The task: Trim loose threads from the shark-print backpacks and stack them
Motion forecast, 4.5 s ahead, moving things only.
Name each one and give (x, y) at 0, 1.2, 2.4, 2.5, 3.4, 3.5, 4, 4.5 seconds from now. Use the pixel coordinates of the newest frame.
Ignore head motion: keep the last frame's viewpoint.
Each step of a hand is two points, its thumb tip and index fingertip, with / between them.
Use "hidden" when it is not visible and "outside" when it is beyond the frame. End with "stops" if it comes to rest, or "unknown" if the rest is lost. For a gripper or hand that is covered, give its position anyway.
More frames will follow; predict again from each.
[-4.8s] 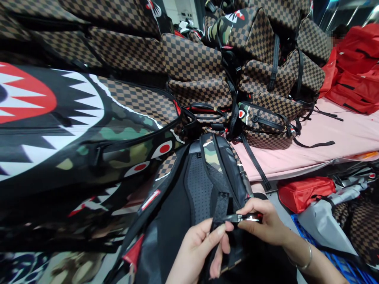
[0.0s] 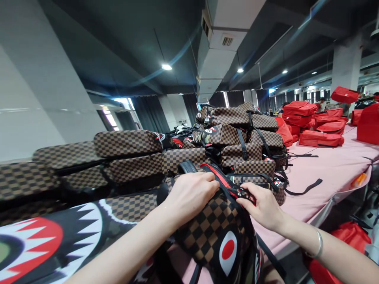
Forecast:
checkered camo shark-print backpack: (213, 225) (206, 236) (200, 238) (200, 238) (208, 233) (205, 233) (227, 222) (200, 237)
small thread snips: (243, 193) (225, 207) (213, 212) (212, 212) (227, 232) (244, 198) (270, 170) (197, 196)
left hand: (217, 186)/(215, 193) (146, 229)/(152, 215) (176, 208)/(179, 220) (177, 206)/(180, 219) (149, 190)/(163, 195) (141, 211)/(157, 206) (190, 229)/(167, 213) (177, 195)/(183, 187)
right hand: (241, 199)/(240, 190) (223, 215)/(224, 206) (215, 219)/(215, 216) (215, 220)/(215, 216) (223, 235)/(218, 210) (242, 201)/(240, 188) (261, 170)/(262, 166) (200, 204)/(199, 194)

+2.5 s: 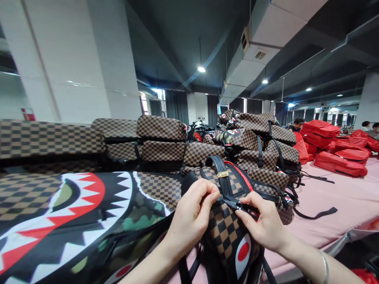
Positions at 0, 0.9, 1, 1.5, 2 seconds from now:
checkered camo shark-print backpack: (228, 225) (225, 226) (222, 225) (240, 221) (224, 225)
small thread snips: (238, 205) (245, 229) (262, 203) (291, 182) (229, 187)
left hand: (215, 190)/(215, 202) (182, 172)/(189, 180) (174, 188)/(183, 188) (215, 215)/(201, 194) (207, 182)/(212, 177)
right hand: (240, 213)/(240, 209) (240, 231)/(239, 207) (259, 205)/(259, 192) (282, 180)/(282, 176) (231, 195)/(230, 186)

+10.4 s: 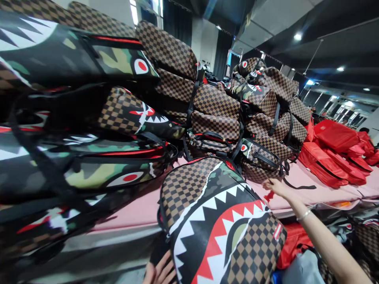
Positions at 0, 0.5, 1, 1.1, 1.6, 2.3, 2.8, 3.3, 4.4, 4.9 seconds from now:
checkered camo shark-print backpack: (210, 235) (198, 229) (208, 224) (206, 222) (206, 221) (204, 219) (211, 221) stops
small thread snips: (268, 183) (260, 246) (246, 187) (245, 185) (241, 183) (241, 181) (265, 208) (256, 210) (260, 212) (254, 217)
right hand: (259, 178)/(258, 185) (258, 241)/(252, 245) (248, 190)/(247, 187) (247, 188)/(245, 185) (244, 186)/(243, 183) (242, 182)/(241, 182) (265, 208)/(263, 208) (252, 212)/(252, 208) (262, 217)/(259, 213) (256, 219)/(253, 215)

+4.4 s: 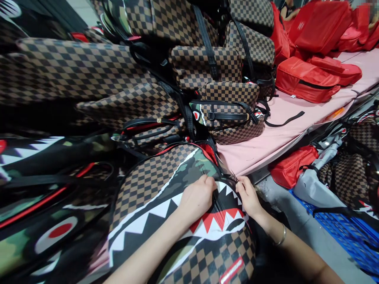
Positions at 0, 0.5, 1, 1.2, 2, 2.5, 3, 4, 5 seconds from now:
small thread snips: (235, 180) (229, 190) (226, 187) (226, 187) (223, 180) (223, 179) (230, 177) (228, 181) (234, 183)
left hand: (213, 186)/(213, 190) (201, 185)/(200, 192) (201, 184)/(201, 191) (201, 184)/(201, 190) (203, 184)/(203, 189) (203, 184)/(203, 189) (205, 186)/(209, 188) (207, 181)/(211, 181) (215, 185)/(212, 188)
right hand: (238, 184)/(235, 181) (231, 191)/(226, 188) (230, 187)/(226, 187) (230, 188)/(227, 187) (226, 182)/(225, 179) (225, 182)/(223, 180) (229, 182)/(229, 180) (233, 184)/(229, 181) (237, 188)/(235, 187)

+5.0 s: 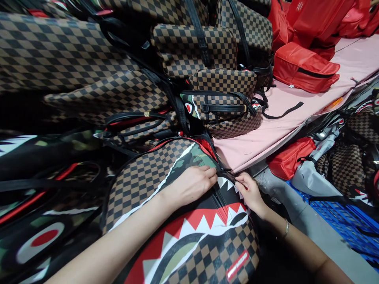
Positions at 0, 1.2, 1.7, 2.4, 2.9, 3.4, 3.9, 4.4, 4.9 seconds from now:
checkered camo shark-print backpack: (181, 217) (180, 216) (181, 225) (181, 225) (178, 238) (180, 234) (180, 231) (176, 229) (173, 230)
small thread snips: (233, 178) (224, 177) (224, 176) (247, 194) (272, 237) (274, 259) (274, 261) (267, 266) (263, 265)
left hand: (213, 181)/(211, 185) (211, 183)/(213, 179) (182, 191)/(187, 189) unknown
right hand: (236, 184)/(235, 182) (227, 179)/(225, 178) (227, 179)/(226, 179) (248, 199)/(246, 197) (275, 246)/(271, 237) (276, 266)/(273, 261) (276, 271)/(274, 266) (268, 280)/(268, 267) (263, 278)/(264, 268)

